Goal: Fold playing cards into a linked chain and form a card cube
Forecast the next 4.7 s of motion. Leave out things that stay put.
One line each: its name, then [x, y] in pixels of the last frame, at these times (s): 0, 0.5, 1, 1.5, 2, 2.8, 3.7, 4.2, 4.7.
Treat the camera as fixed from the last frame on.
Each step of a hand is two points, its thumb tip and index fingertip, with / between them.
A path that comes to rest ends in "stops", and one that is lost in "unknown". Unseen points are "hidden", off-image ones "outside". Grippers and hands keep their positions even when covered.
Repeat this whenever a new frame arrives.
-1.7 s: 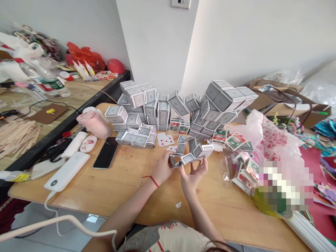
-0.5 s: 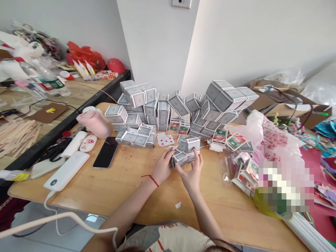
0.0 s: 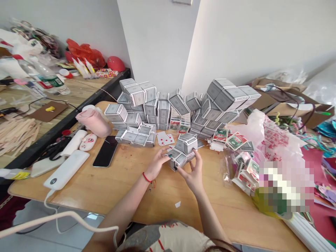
linked folded playing card assembly: [182, 151] [180, 153] [182, 153] [179, 153] [178, 151] stops
left hand: [170, 158]/[170, 148] [175, 162]/[177, 151] [177, 160]/[175, 154] [174, 156]/[174, 154] [172, 156]/[173, 154] [169, 156]/[170, 153] stops
right hand: [179, 167]/[193, 151] [182, 166]/[194, 149] [188, 163]/[192, 155] [186, 162]/[189, 154] [185, 161]/[188, 154] [184, 159]/[187, 153] [182, 159]/[187, 152] [182, 159]/[187, 151] unknown

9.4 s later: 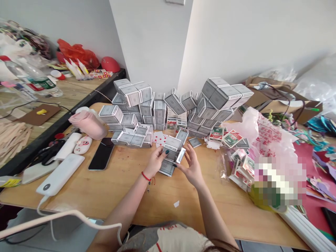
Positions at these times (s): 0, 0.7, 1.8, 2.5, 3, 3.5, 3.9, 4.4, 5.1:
left hand: [169, 152]/[170, 150] [172, 149]/[168, 153] [169, 145]/[167, 150] [170, 144]/[167, 151] [171, 144]/[168, 151] [171, 143]/[167, 150] [172, 144]/[168, 151] [172, 147]/[172, 148] [173, 148]/[172, 150]
right hand: [176, 164]/[187, 146] [173, 168]/[177, 159] [175, 168]/[179, 159] [175, 168]/[180, 160] [177, 168]/[180, 161] [177, 168]/[180, 160] [176, 168]/[180, 161] [174, 167]/[178, 159] [176, 164]/[178, 159]

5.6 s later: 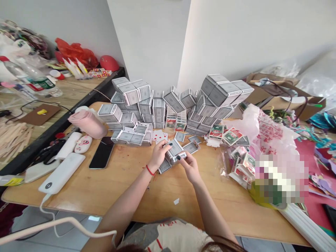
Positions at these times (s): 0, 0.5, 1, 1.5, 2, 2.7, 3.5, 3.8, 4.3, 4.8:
left hand: [171, 146]/[169, 149] [171, 146]/[168, 150] [169, 145]/[166, 150] [172, 147]/[174, 145] [173, 147]/[176, 144] [171, 145]/[174, 142] [168, 143]/[172, 140] stops
right hand: [179, 158]/[178, 158] [178, 158]/[177, 157] [178, 158]/[177, 157] [176, 158]/[175, 157] [176, 158]/[175, 153] [175, 160]/[178, 154] [173, 153]/[174, 152] [171, 150]/[171, 149] stops

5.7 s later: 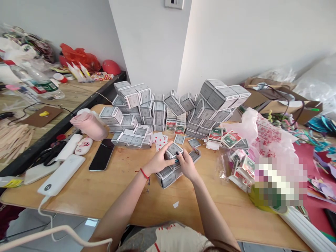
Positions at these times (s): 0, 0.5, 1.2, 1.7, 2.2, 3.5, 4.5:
linked folded playing card assembly: [172, 162] [172, 163] [173, 161] [169, 150] [169, 151] [173, 150] [169, 155]
left hand: [175, 161]/[174, 142] [176, 165]/[173, 142] [172, 175]/[174, 158] [171, 159]/[171, 151] [178, 160]/[178, 150] [177, 160]/[176, 157] [170, 166]/[171, 158]
right hand: [178, 152]/[175, 153] [176, 152]/[175, 149] [179, 151]/[179, 145] [183, 153]/[191, 144] [179, 160]/[177, 154] [186, 161]/[182, 154] [182, 161]/[183, 148]

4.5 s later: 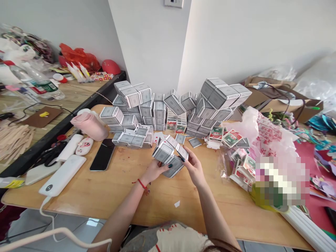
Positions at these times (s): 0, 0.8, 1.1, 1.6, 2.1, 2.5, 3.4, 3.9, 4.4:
linked folded playing card assembly: [170, 155] [179, 154] stops
left hand: [171, 165]/[172, 158] [171, 161]/[165, 144] [171, 161]/[175, 154] [171, 159]/[177, 153] [172, 159]/[176, 154] stops
right hand: [183, 160]/[185, 148] [182, 164]/[179, 155] [182, 166]/[180, 159] [182, 164]/[180, 157] [180, 162]/[179, 151] stops

